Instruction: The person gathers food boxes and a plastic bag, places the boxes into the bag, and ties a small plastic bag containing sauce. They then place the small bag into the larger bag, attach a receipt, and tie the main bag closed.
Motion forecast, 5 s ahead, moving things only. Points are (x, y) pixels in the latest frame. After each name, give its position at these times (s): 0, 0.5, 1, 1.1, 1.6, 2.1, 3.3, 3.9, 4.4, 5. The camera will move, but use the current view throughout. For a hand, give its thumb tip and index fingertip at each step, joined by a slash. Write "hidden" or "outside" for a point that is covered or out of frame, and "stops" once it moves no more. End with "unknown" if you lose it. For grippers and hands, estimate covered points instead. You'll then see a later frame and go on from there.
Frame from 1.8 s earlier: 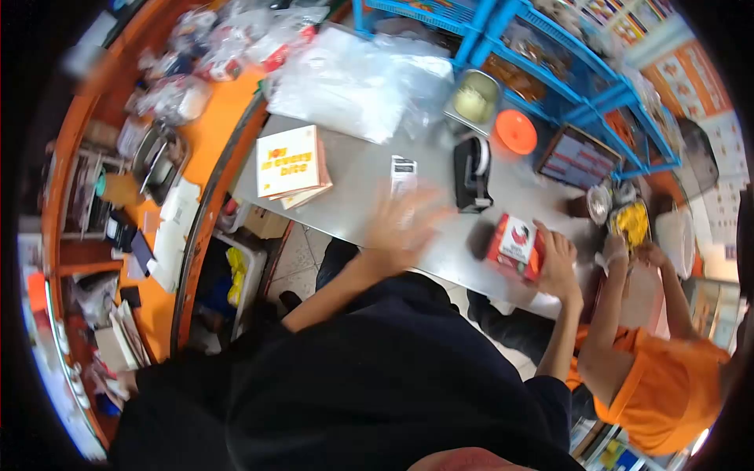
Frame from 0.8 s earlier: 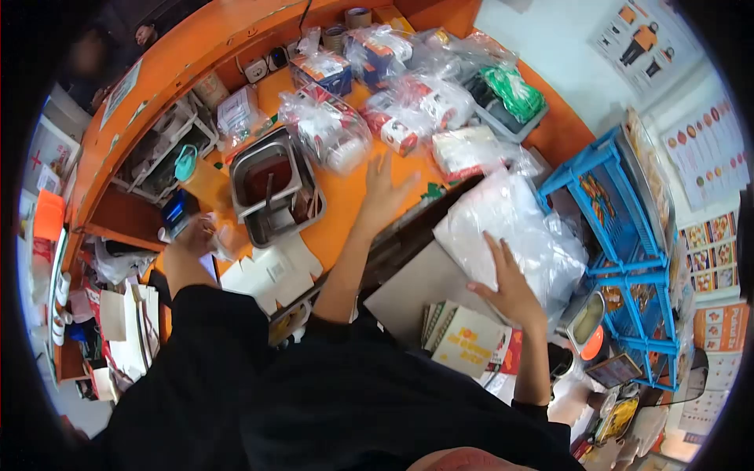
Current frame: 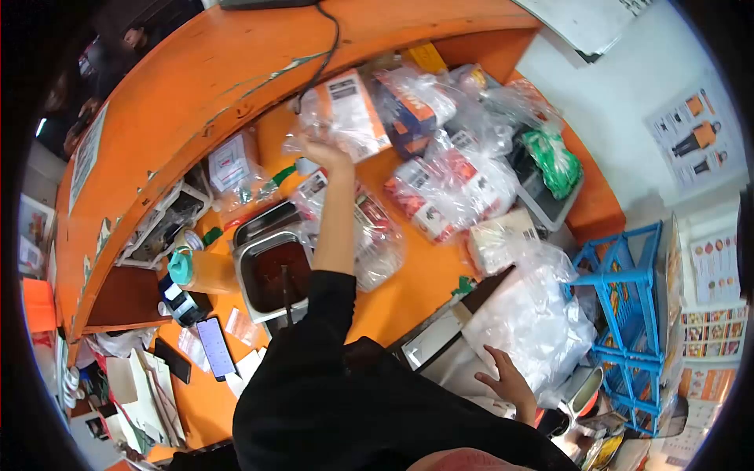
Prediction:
bagged orange and navy box with receipt: (348, 115) (349, 120) (346, 131) (346, 131) (346, 131) (346, 131) (346, 131) (346, 131) hidden hidden
bagged orange and navy box with receipt: (412, 106) (412, 106) (420, 111) (422, 112) (417, 125) (418, 126) (408, 113) (408, 113) hidden hidden
left hand: (297, 129)/(303, 120) (306, 130)/(310, 118) (462, 96)/(414, 67) (436, 88)/(405, 74) (424, 146)/(421, 151) (430, 167)/(429, 164) (432, 250)/(438, 220) (423, 391)/(429, 383) (235, 395)/(225, 388) (225, 407)/(223, 404)
right hand: (476, 377)/(487, 347) (474, 373)/(484, 346) (477, 370)/(486, 346) (476, 370)/(485, 346) (478, 365)/(486, 344) (477, 361)/(487, 343) (478, 357)/(488, 343) (462, 377)/(477, 345) stops

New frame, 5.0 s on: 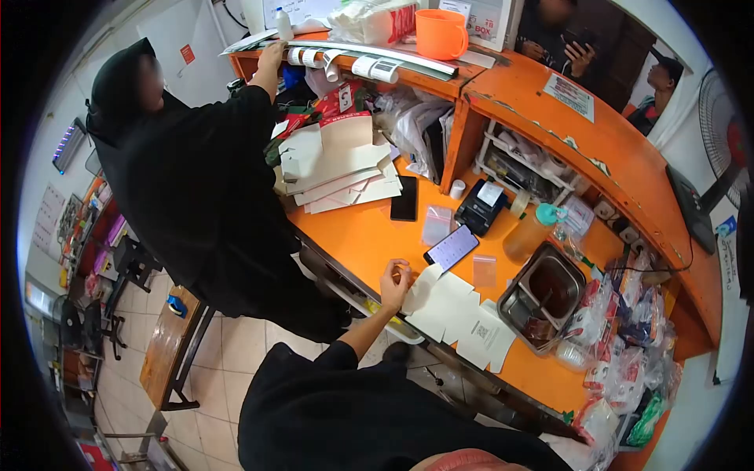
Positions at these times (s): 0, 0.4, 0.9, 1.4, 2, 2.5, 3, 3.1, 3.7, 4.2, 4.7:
long printed receipt with QR code: (333, 64) (333, 64) (333, 64) (333, 64) (333, 64) (333, 64) (333, 65) (337, 65) (330, 65) (401, 86) (473, 99)
left hand: (407, 267)/(405, 264) (402, 271)/(404, 271) (410, 291)/(410, 284) (405, 283)/(404, 278) (411, 287)/(411, 282) (407, 290)/(405, 287) (363, 250)/(365, 250) (354, 245)/(355, 245) (340, 222)/(344, 222) (380, 114)/(390, 108) (446, 129)/(463, 132)
right hand: (515, 453)/(545, 447) (465, 254)/(471, 211) (378, 79)/(387, 62) (372, 66)/(378, 55) (378, 68)/(379, 44) (370, 69)/(381, 59) (335, 59)/(333, 54) (340, 59)/(337, 54) (327, 58)/(322, 55) (382, 46)/(388, 28) (479, 55)/(481, 56)

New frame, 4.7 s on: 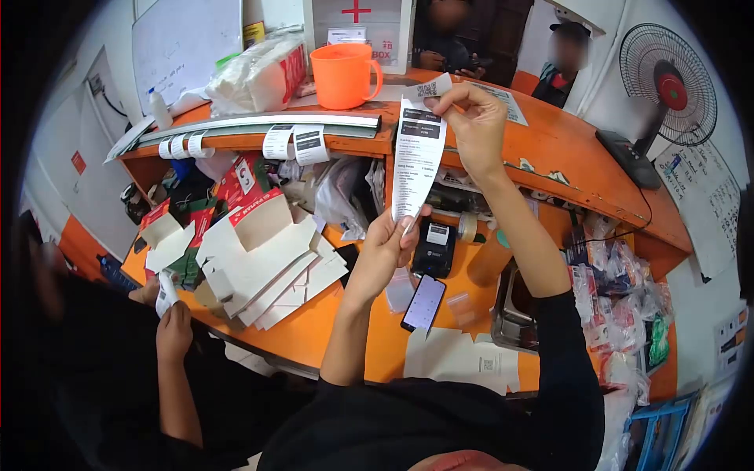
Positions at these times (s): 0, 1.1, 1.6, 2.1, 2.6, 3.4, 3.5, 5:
large clear plastic bag: hidden hidden hidden hidden (585, 432) (667, 428) (662, 440) hidden
long printed receipt with QR code: (417, 155) (452, 90) (451, 88) hidden hidden hidden hidden hidden
left hand: (411, 216)/(427, 210) (366, 324)/(368, 323) (367, 326)/(370, 326) (372, 326)/(375, 326) (413, 325)/(416, 327) (651, 437)/(668, 419) (651, 430)/(660, 420) unknown
right hand: (428, 104)/(433, 106) (440, 100)/(454, 89) (439, 100)/(453, 90) (458, 107)/(470, 108) (586, 432)/(588, 429) (684, 425)/(685, 422) unknown

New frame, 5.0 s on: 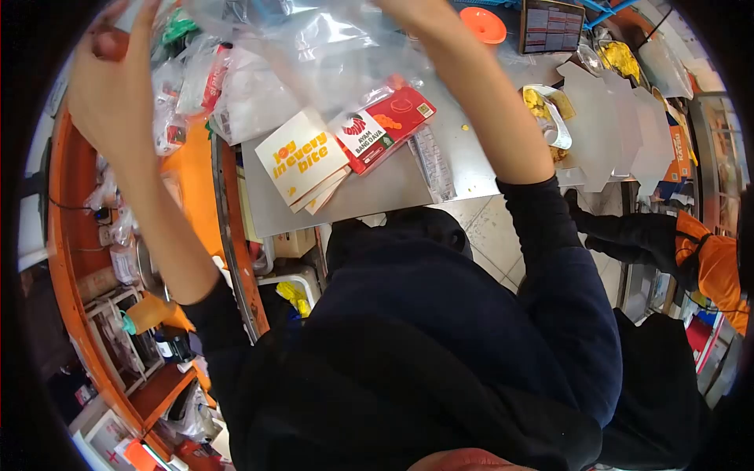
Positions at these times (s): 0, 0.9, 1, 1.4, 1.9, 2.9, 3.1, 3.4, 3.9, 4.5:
white 'joy in every bite' box: (300, 155) (300, 155) (300, 155) (296, 164) (147, 121) (173, 66) stops
white 'joy in every bite' box: (320, 188) (320, 188) (320, 188) (320, 188) (320, 188) (320, 188) (300, 175) (208, 61) (244, 102) (225, 102)
large clear plastic bag: hidden (218, 119) (206, 84) (254, 163) (236, 91) (238, 62) (233, 60) (244, 60) (222, 79) (273, 78)

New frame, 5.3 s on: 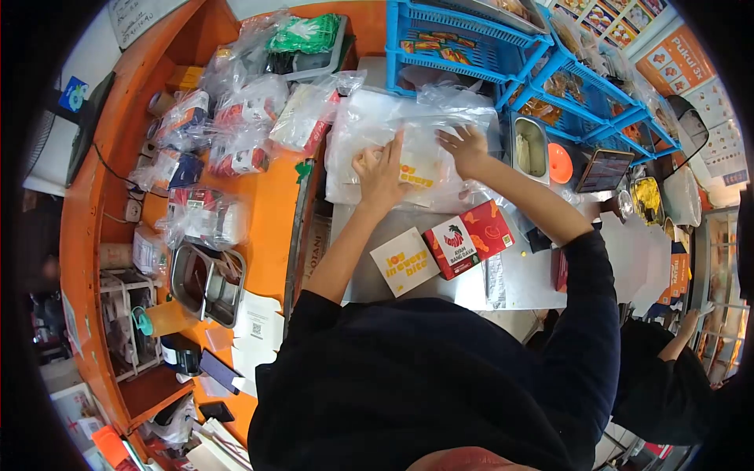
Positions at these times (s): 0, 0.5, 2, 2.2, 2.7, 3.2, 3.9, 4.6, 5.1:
red food box with chicken logo: (468, 238) (468, 238) (401, 141) (418, 163) (422, 166) (422, 166) (440, 248) (381, 251) (381, 251)
white 'joy in every bite' box: (405, 261) (405, 261) (405, 261) (405, 261) (420, 275) (412, 164) (403, 259) (409, 264) (409, 264)
large clear plastic bag: (410, 162) (406, 168) (416, 162) (414, 167) (412, 162) (422, 177) (408, 247) (400, 243) (402, 244)
small clear plastic bag: hidden hidden hidden hidden hidden hidden hidden (245, 54) (238, 26)
left hand: (406, 183)/(397, 130) (387, 183)/(365, 135) (372, 191)/(343, 115) (382, 188)/(344, 111) (351, 165)/(322, 111) (297, 144)/(289, 117) (303, 102)/(305, 112) (252, 83)/(247, 81) (230, 35)/(233, 46)
right hand: (451, 161)/(437, 134) (421, 185)/(418, 145) (399, 185)/(409, 94) (396, 189)/(381, 139) (433, 298)/(410, 250) (447, 176)/(444, 146) (528, 304)/(507, 276) (451, 196)/(422, 211) (441, 199)/(427, 205)

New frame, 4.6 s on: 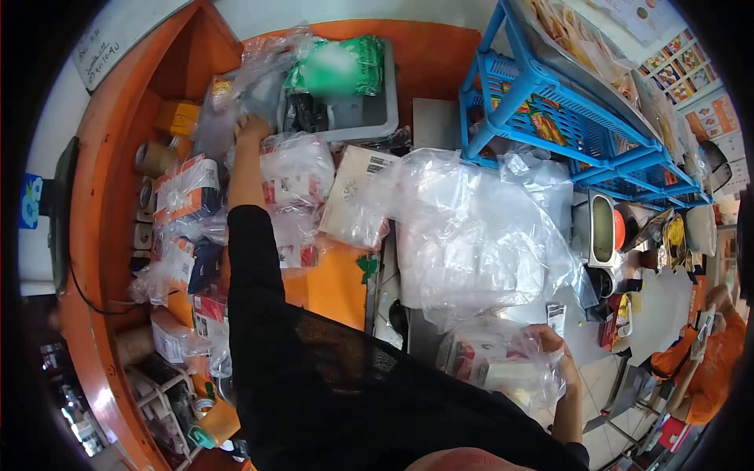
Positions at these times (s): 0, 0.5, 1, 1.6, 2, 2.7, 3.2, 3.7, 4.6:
small clear plastic bag: (253, 88) (241, 50) (241, 61) (204, 84) (215, 113) (483, 393) (468, 367) (640, 439) (612, 403)
left hand: (269, 129)/(259, 125) (232, 65)/(236, 79) (279, 98)/(249, 101) (230, 103)/(209, 110) (239, 166)/(237, 166) (497, 369)/(489, 357) (503, 398)/(499, 377) (626, 443)/(654, 425) (618, 387)/(615, 386)
right hand: (567, 344)/(523, 334) (558, 347)/(529, 329) (566, 345)/(541, 330) (609, 384)/(602, 350) (605, 378)/(607, 353) (538, 379)/(540, 371) (530, 337)/(529, 330) (671, 444)/(669, 424) (618, 406)/(640, 377)

